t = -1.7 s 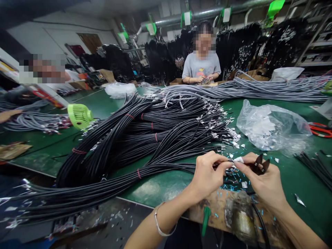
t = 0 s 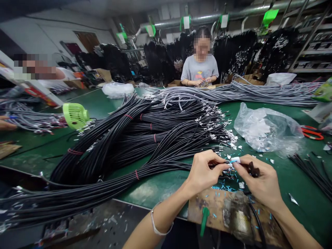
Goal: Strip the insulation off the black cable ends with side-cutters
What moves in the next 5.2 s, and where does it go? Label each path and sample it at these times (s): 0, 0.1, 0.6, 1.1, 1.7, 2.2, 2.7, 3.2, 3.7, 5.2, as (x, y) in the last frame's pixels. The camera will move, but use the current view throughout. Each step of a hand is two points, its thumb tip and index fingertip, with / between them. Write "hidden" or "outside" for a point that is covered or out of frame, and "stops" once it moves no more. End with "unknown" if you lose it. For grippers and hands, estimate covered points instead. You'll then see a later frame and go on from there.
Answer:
black cable: (215, 164) (215, 164) (216, 165) (218, 168) (216, 164) (216, 167) stops
left hand: (230, 166)/(226, 167) (230, 165)/(226, 166) (225, 160)/(228, 169) (227, 164)/(230, 166) (225, 161)/(228, 158) (225, 163)/(229, 158) (225, 162)/(225, 162) (229, 166)/(228, 168) (230, 168)/(231, 171) (230, 169)/(231, 171)
right hand: (235, 165)/(237, 168) (236, 164)/(238, 169) (238, 164)/(237, 163) (237, 160)/(235, 165) (241, 164)/(237, 154) (236, 167)/(230, 162) (238, 167)/(233, 162) (239, 166)/(238, 163) (236, 168)/(239, 174) (236, 168)/(235, 170)

